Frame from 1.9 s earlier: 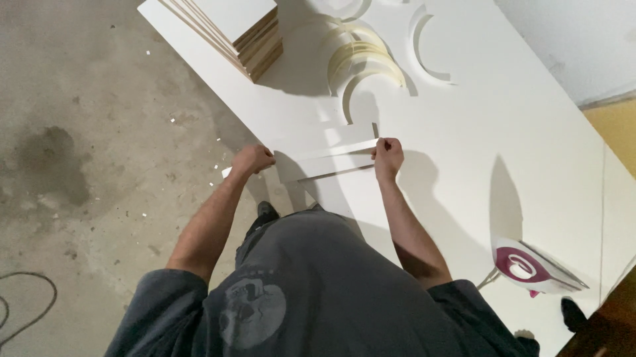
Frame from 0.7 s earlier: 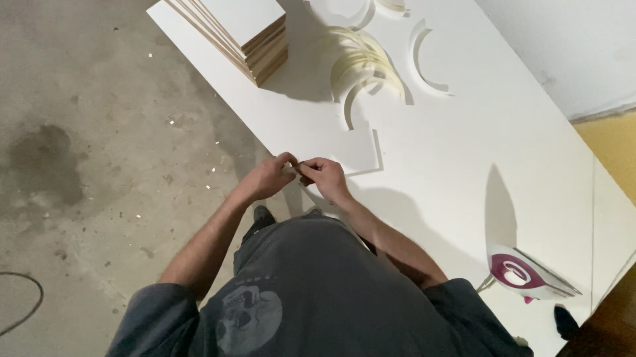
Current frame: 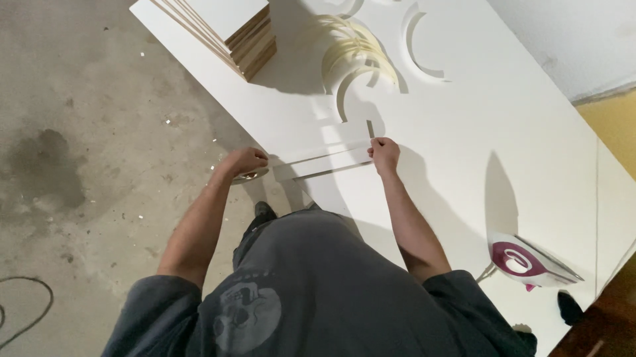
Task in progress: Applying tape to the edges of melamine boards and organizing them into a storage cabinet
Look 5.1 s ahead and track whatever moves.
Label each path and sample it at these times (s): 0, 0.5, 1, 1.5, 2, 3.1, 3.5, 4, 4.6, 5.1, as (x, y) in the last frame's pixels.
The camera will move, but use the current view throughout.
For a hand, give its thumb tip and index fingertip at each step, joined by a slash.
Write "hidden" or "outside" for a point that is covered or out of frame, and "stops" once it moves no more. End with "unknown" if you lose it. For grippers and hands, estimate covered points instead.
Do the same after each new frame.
roll of edge banding tape: (249, 175) (252, 171) (246, 165) (239, 157) (287, 164) (247, 173) (224, 175) (250, 165) (254, 168) (257, 171)
curved white edging strip: (320, 156) (320, 151) (304, 153) (415, 77) (389, 95) stops
curved white edging strip: hidden hidden hidden hidden hidden (318, 150) (320, 149) (307, 131) hidden hidden
left hand: (267, 163)/(267, 161) (267, 163)/(267, 163) (258, 160)/(259, 157) (239, 148)/(241, 138) (290, 170)/(290, 155) (264, 164)/(264, 164) (265, 163)/(262, 163) (257, 156)/(255, 159) (292, 172)/(292, 171) (266, 164)/(263, 163)
right hand: (373, 140)/(373, 141) (373, 138)/(374, 138) (349, 144)/(347, 148) (433, 86)/(434, 86) (298, 161)/(299, 162) (371, 140)/(371, 141) (372, 135)/(372, 138) (361, 135)/(363, 138) (295, 172)/(295, 169) (371, 139)/(371, 141)

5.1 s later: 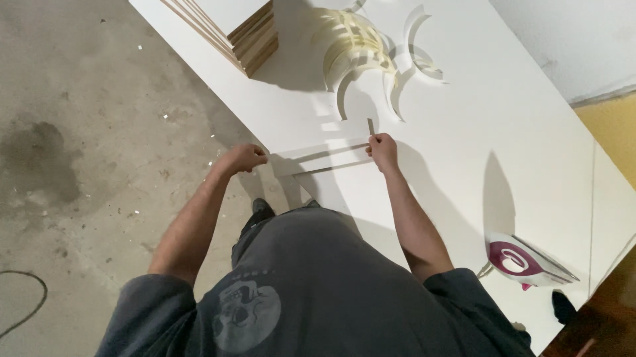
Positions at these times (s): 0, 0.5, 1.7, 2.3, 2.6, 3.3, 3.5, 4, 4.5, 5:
roll of edge banding tape: (258, 168) hidden hidden (215, 143) (290, 177) (414, 201) (416, 199) (409, 202) stops
white melamine board: (318, 149) (318, 149) (318, 149) (318, 149) (318, 149) (331, 146) (326, 147) (266, 77) outside outside
curved white edging strip: (318, 151) (320, 148) (306, 144) (382, 70) hidden hidden hidden hidden hidden hidden
left hand: (268, 161)/(264, 160) (268, 160)/(267, 160) (231, 161)/(233, 159) (209, 155)/(212, 131) (291, 203)/(290, 179) (284, 156)/(264, 154) (286, 162)/(275, 165) (200, 56)/(194, 49) outside (317, 6)/outside
right hand: (372, 137)/(372, 140) (373, 137)/(372, 140) (386, 124)/(385, 127) (364, 103)/(379, 92) (288, 200)/(292, 165) (389, 208)/(405, 205) (384, 184)/(407, 182) (319, 121)/(322, 135) (226, 20)/(238, 39) (305, 85)/(308, 98)

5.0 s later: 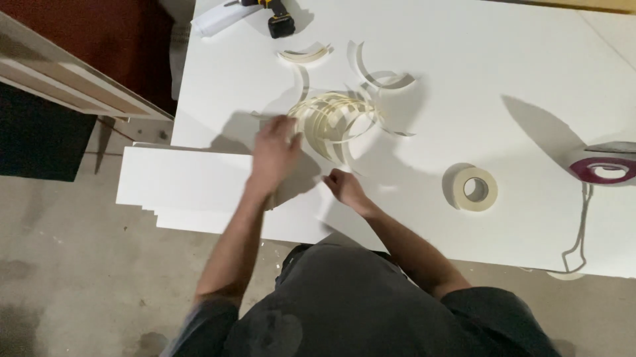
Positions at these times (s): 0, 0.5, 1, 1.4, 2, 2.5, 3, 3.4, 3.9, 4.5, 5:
bunch of long curled edging strips: (331, 119) (333, 117) (347, 125) (345, 126) (347, 125) (344, 130) (357, 143) (355, 144) (353, 144) (350, 147) (359, 155)
curved white edging strip: hidden hidden (341, 84) (341, 84) (341, 84) (341, 84) (341, 84) (341, 84) (341, 84) (341, 84) (401, 97)
left hand: (298, 134)/(295, 120) (322, 112)/(307, 106) (328, 120)/(323, 134) (324, 134)/(322, 129) (331, 124)/(327, 120) (331, 130)/(329, 130) (347, 155)/(345, 148) (352, 150)/(345, 143) (352, 160)/(347, 142) (346, 154)/(347, 144) (369, 138)/(370, 132)
right hand: (322, 178)/(330, 183) (371, 145)/(374, 151) (367, 159)/(367, 154) (367, 148)/(374, 156) (354, 151)/(356, 151) (386, 144)/(386, 137) (361, 171)/(359, 166) (392, 137)/(394, 124) (414, 113)/(412, 108) (384, 139)/(384, 136) (378, 141)/(379, 139)

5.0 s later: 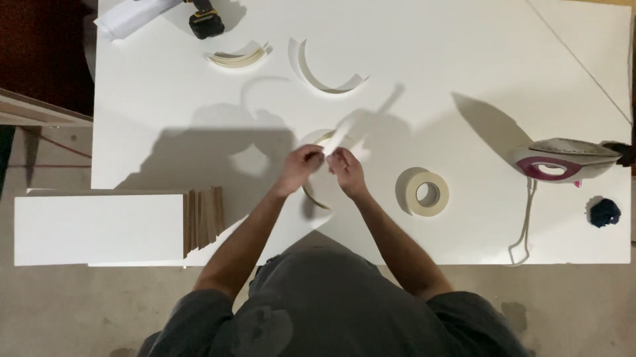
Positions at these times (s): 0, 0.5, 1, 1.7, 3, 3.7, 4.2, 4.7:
tall stack of white melamine boards: (115, 227) (115, 227) (115, 227) (115, 227) (126, 221) (105, 141) (69, 61) (69, 51)
bunch of long curled edging strips: (309, 177) (309, 161) (284, 145) (306, 169) (227, 107) stops
curved white edging strip: (318, 85) (318, 85) (334, 102) hidden hidden hidden hidden hidden
left hand: (320, 154)/(322, 148) (307, 162)/(302, 155) (286, 158)/(278, 145) (302, 160)/(298, 157) (98, 274)/(139, 249) (42, 175)/(89, 167) outside/(52, 70) (1, 6)/(61, 27)
right hand: (330, 157)/(332, 153) (322, 147)/(327, 158) (335, 128)/(335, 123) (311, 180)/(308, 173) (214, 161)/(216, 166) (145, 147)/(165, 146) (107, 79)/(144, 85) (116, 60)/(152, 69)

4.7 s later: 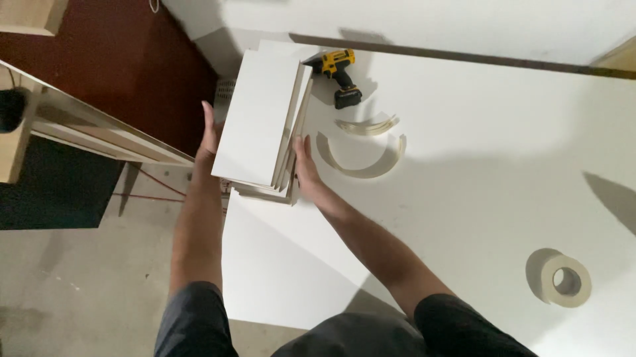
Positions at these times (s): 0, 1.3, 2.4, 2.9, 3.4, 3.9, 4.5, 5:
tall stack of white melamine boards: (263, 125) (307, 163) hidden hidden hidden hidden hidden hidden
left hand: (232, 91)/(257, 104) (426, 271)/(421, 272) outside outside outside outside outside outside
right hand: (300, 133)/(310, 137) (525, 317)/(528, 315) (434, 272)/(431, 269) outside outside outside outside outside

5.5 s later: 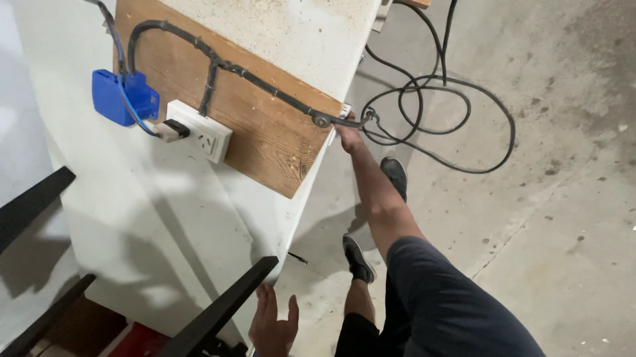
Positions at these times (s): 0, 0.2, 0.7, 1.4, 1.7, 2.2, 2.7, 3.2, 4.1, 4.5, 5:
small bundle of white melamine boards: (343, 115) (340, 126) (348, 138) (377, 209) (414, 314) outside outside outside outside outside outside
left hand: (292, 297)/(268, 285) (288, 299)/(265, 287) (337, 217)/(342, 210) (369, 204)/(373, 200) (400, 312)/(408, 284) outside outside outside outside outside outside
right hand: (331, 118)/(335, 107) (332, 120)/(343, 112) (342, 132)/(358, 129) (395, 233)/(408, 224) outside/(437, 322) outside outside outside outside outside outside

